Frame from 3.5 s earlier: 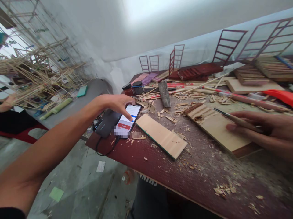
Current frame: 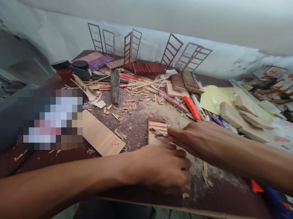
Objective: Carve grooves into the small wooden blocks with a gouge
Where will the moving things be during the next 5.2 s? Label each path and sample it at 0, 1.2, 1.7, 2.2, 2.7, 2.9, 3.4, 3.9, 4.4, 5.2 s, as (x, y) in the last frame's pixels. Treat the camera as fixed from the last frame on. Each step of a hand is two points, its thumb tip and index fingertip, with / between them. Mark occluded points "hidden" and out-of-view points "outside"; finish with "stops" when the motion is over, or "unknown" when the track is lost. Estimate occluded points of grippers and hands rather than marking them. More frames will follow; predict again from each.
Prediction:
wood-handled carving gouge: (166, 136) (161, 133) (159, 133) (158, 133) (158, 131) (163, 132) (164, 131) (161, 133) (164, 136) (159, 133)
left hand: (187, 189)/(176, 178) (182, 181)/(176, 179) (183, 182)/(175, 179) (183, 181)/(177, 179) (182, 180)/(174, 176) (183, 181)/(173, 175) (183, 182)/(176, 178) (179, 179)/(172, 175) (182, 181)/(173, 175) (180, 178)/(174, 175)
right hand: (177, 140)/(180, 144) (174, 135)/(175, 140) (168, 138)/(180, 145) (167, 139)/(178, 144) (170, 120)/(172, 130) (171, 135)/(178, 137) (183, 127)/(181, 133) (177, 134)/(181, 146) (175, 141)/(179, 144) (172, 129)/(169, 134)

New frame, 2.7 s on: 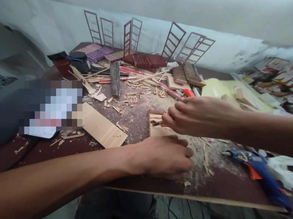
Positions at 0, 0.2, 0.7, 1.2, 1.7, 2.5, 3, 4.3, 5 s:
wood-handled carving gouge: (161, 123) (165, 125) (167, 123) (164, 125) (166, 128) (162, 125) stops
right hand: (174, 112)/(175, 122) (174, 127)/(180, 129) (187, 119)/(184, 125) (180, 125)/(185, 137) (178, 132)/(182, 136) (176, 121)/(172, 126) (163, 125)/(176, 132) (167, 124)/(169, 124) (162, 126)/(174, 134)

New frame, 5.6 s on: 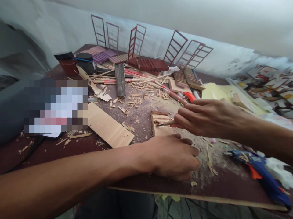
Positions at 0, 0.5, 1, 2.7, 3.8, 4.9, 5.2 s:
grooved wooden block: (162, 131) (162, 131) (162, 131) (160, 130) (163, 122) (173, 123) (174, 125)
wood-handled carving gouge: (171, 123) (167, 126) hidden (164, 127) (181, 96) (193, 81) (203, 78)
left hand: (191, 171)/(184, 168) (190, 170)/(183, 168) (190, 170)/(184, 166) (191, 168)/(181, 164) (204, 182)/(179, 157) (157, 131)/(157, 111) (162, 132)/(161, 116)
right hand: (175, 118)/(185, 122) (170, 125)/(183, 131) unknown

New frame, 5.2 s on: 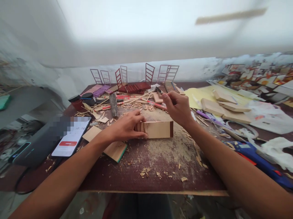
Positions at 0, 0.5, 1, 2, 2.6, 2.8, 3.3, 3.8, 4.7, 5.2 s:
grooved wooden block: (156, 130) (138, 101) (134, 97) (129, 98) (133, 96) (134, 95) (133, 94) (132, 96) stops
wood-handled carving gouge: (162, 92) (155, 100) (147, 105) (147, 107) (147, 107) (145, 108) (144, 107) (142, 107) (146, 106) (149, 103)
left hand: (148, 137)/(146, 125) (137, 103)/(133, 105) (133, 98)/(128, 101) (140, 107)/(135, 101) (142, 106)/(137, 103) (142, 107)/(139, 105) stops
right hand: (162, 94)/(166, 104) (157, 99)/(158, 103) (149, 107)/(149, 108) (147, 106)/(154, 115) (147, 107)/(156, 116) (146, 107)/(154, 118) (145, 109)/(151, 119) (145, 109)/(151, 118) (145, 107)/(153, 115) (148, 105)/(153, 112)

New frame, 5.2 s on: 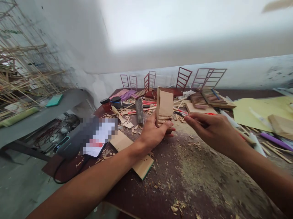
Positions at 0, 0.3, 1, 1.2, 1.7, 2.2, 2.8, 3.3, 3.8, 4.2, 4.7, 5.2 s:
grooved wooden block: (165, 106) (165, 108) (164, 112) (164, 112) (166, 116) (167, 116) (170, 121) (169, 118) (169, 117) (165, 114) (164, 113) (167, 116)
wood-handled carving gouge: (184, 116) (182, 117) (183, 122) (181, 124) (182, 125) (181, 122) (182, 127) (182, 125) (181, 127) (179, 129) (178, 131) (181, 130)
left hand: (174, 121)/(169, 115) (171, 122)/(169, 116) (171, 124)/(168, 119) (172, 125)/(168, 120) (170, 121)/(170, 120) (165, 117)/(171, 120) (176, 127)/(175, 125) (177, 124)/(173, 119) (176, 123)/(174, 118) (171, 117)/(169, 115) (169, 117)/(169, 115) (170, 118)/(171, 117)
right hand: (185, 118)/(189, 127) (182, 119)/(186, 127) (184, 125)/(190, 130) (182, 126)/(188, 131) (183, 126)/(199, 136) (184, 124)/(198, 135) (183, 128)/(192, 137) (184, 127)/(193, 137) (182, 128)/(190, 137) (180, 130)/(191, 138) (179, 134)/(182, 137) (181, 131)/(195, 139)

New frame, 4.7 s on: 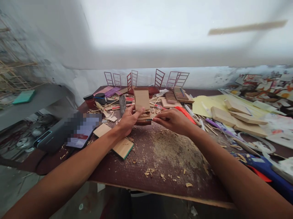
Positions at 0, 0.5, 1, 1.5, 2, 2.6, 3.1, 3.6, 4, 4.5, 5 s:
grooved wooden block: (142, 105) (144, 107) (143, 108) (145, 108) (146, 109) (146, 108) (146, 111) (156, 116) (155, 115) (147, 105) (140, 104)
wood-handled carving gouge: (152, 119) (154, 117) (153, 119) (154, 118) (155, 115) (160, 111) (161, 108) (160, 104) (158, 106) (158, 106) (161, 104)
left hand: (145, 108)/(146, 107) (147, 108)/(147, 108) (145, 109)/(146, 110) (146, 108)/(148, 110) (146, 109)/(149, 110) (146, 108)/(148, 110) (148, 111)/(150, 111) (161, 128)/(161, 112) (162, 127)/(156, 107) (159, 118)/(141, 97) (154, 110)/(131, 95)
right hand: (153, 120)/(156, 124) (154, 118)/(164, 124) (154, 120)/(162, 126) (154, 119)/(166, 124) (156, 116)/(165, 122) (159, 113)/(166, 120) (161, 108)/(165, 116) (160, 106)/(158, 111) (158, 107)/(159, 118) (155, 111)/(150, 112) (154, 120)/(153, 108)

